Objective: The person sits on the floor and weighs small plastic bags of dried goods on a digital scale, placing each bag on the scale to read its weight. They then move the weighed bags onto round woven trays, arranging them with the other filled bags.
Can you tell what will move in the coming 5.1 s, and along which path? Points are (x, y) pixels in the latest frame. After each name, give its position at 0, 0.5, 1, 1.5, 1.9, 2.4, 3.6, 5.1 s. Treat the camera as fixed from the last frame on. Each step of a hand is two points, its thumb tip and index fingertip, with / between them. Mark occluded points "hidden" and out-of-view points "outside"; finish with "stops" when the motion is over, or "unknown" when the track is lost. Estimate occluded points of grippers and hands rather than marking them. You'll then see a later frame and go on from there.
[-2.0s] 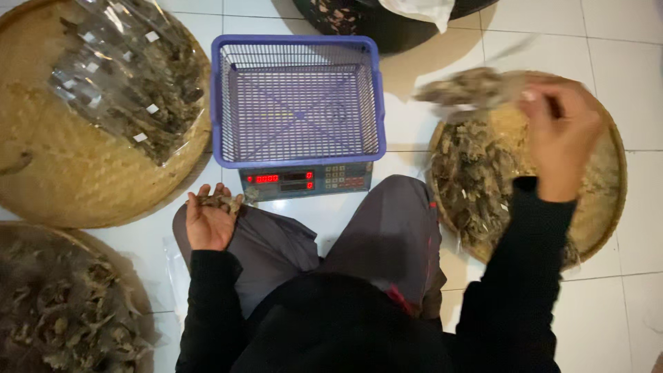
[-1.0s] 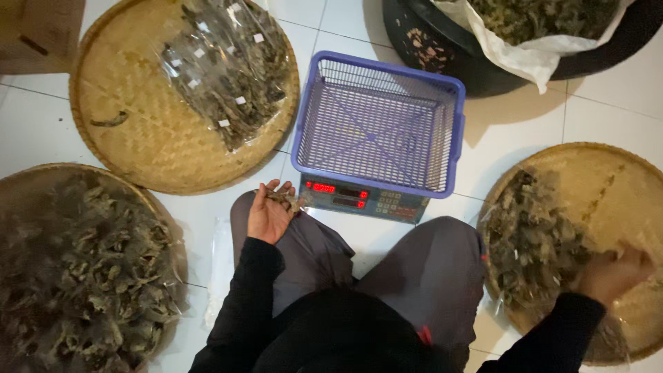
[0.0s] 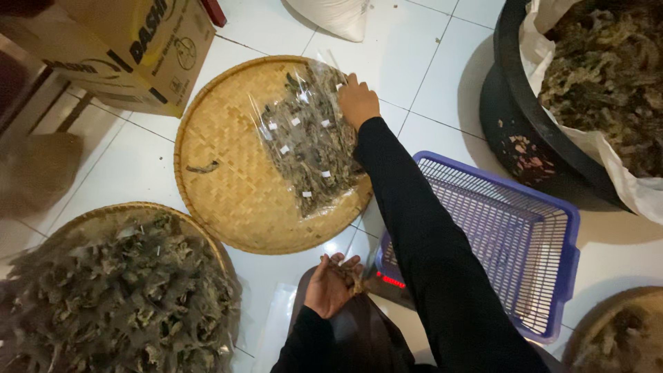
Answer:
clear bag of dried goods: (329, 91) (328, 91) (374, 103) (469, 220) (457, 261) (458, 264) (458, 264) (460, 282)
small bunch of dried pieces: (348, 276) (346, 274) (338, 265) (330, 267) (344, 285) (403, 347) (421, 343) hidden
left hand: (323, 256)/(339, 259) (325, 253)/(341, 257) (315, 247)/(338, 247) (301, 249)/(323, 247) (318, 267)/(342, 267) (391, 325)/(415, 326) (358, 302)/(362, 291) (285, 188)/(274, 174)
right hand: (345, 99)/(343, 91) (337, 92)/(339, 89) (414, 121)/(413, 114) (507, 261)/(513, 259) (449, 323)/(460, 317) (410, 368)/(410, 346) (430, 340)/(433, 336) (492, 331)/(488, 308)

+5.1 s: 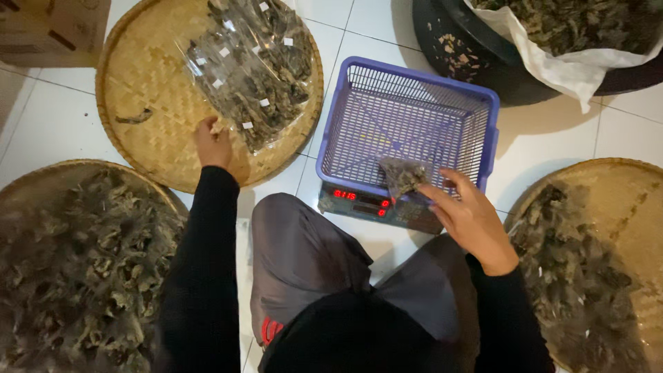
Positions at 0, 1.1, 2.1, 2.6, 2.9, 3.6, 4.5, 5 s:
clear bag of dried goods: (402, 176) (642, 212) hidden hidden hidden hidden hidden hidden
clear bag of dried goods: hidden (215, 123) (405, 179) stops
dried strip: hidden hidden hidden hidden hidden hidden (423, 173) (448, 240)
left hand: (227, 123)/(213, 109) (201, 114)/(199, 116) (392, 213)/(405, 206) (326, 173)/(319, 154) (263, 184)/(253, 173) (269, 183)/(261, 174) (275, 181)/(268, 174) (276, 181)/(268, 173)
right hand: (428, 207)/(423, 187) (659, 228)/(652, 230) (570, 253)/(574, 248) (515, 240)/(519, 232) (525, 234)/(527, 226) (421, 185)/(435, 181) (413, 176)/(424, 171) (466, 234)/(478, 230)

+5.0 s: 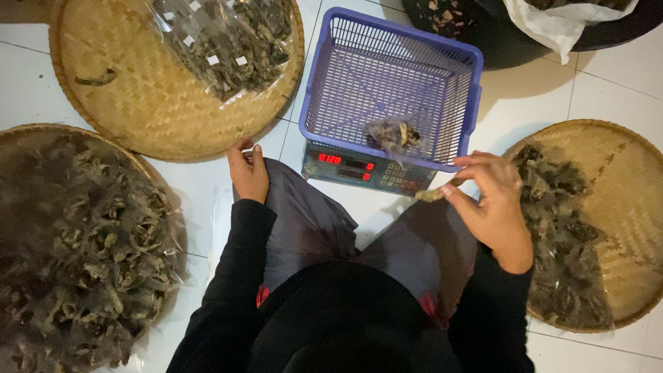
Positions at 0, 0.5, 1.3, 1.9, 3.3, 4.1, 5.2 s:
clear bag of dried goods: (393, 136) (393, 136) (393, 136) (393, 136) (434, 144) (545, 173) hidden
clear bag of dried goods: hidden hidden hidden hidden hidden (187, 20) (400, 112)
dried strip: hidden hidden (410, 132) (468, 174) hidden hidden hidden
left hand: (257, 147)/(249, 140) (254, 148)/(245, 140) (258, 147)/(250, 139) (257, 147)/(250, 140) (219, 51)/(200, 16) (218, 37)/(214, 37) (386, 133)/(394, 128)
right hand: (449, 187)/(461, 182) (625, 54)/(649, 37) (406, 141)/(419, 138) (495, 170)/(507, 169) (499, 154)/(498, 148) (555, 167)/(561, 165) (495, 196)/(497, 190)

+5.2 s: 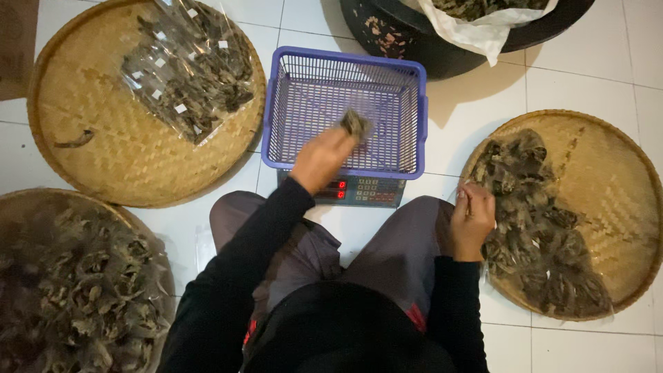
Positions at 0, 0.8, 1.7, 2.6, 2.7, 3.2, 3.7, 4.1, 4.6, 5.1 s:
clear bag of dried goods: (355, 127) (352, 148) (352, 144) (352, 144) (352, 144) (352, 144) (352, 144) (352, 144) (431, 147) (589, 215)
dried strip: hidden hidden hidden (365, 148) (365, 148) (387, 181) hidden hidden hidden hidden
left hand: (346, 149)/(352, 142) (351, 185)/(360, 171) (228, 184)/(213, 177) (231, 183)/(219, 177) (232, 183)/(220, 177) (232, 183)/(220, 177) (230, 183)/(218, 177) (232, 178)/(221, 172) (161, 109)/(150, 92) (163, 107)/(143, 81)
right hand: (464, 192)/(464, 187) (419, 154)/(428, 138) (454, 183)/(468, 171) (364, 165)/(369, 157) (364, 165)/(367, 158) (403, 181)/(408, 175) (539, 47)/(543, 19) (382, 178)/(378, 156) (488, 142)/(492, 135) (640, 220)/(640, 221)

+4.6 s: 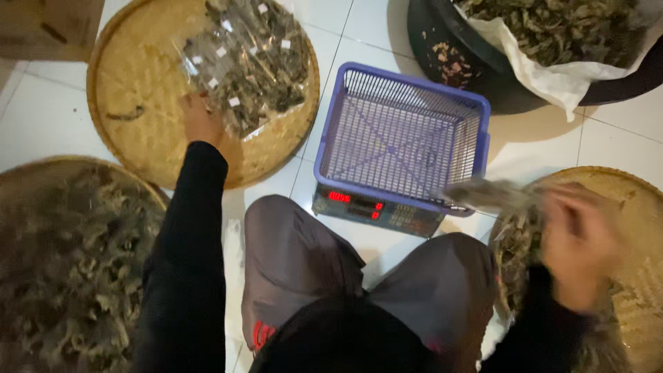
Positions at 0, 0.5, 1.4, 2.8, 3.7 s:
clear bag of dried goods: (489, 196) (632, 289) (577, 266) hidden hidden
clear bag of dried goods: hidden (201, 70) (217, 87) (397, 185) (397, 185)
left hand: (213, 101)/(207, 83) (214, 98)/(200, 70) (201, 69)/(199, 72) (390, 234)/(397, 223) (269, 190)/(263, 182)
right hand: (552, 204)/(559, 197) outside (599, 266)/(606, 265) (504, 242)/(507, 236) (497, 235)/(498, 229)

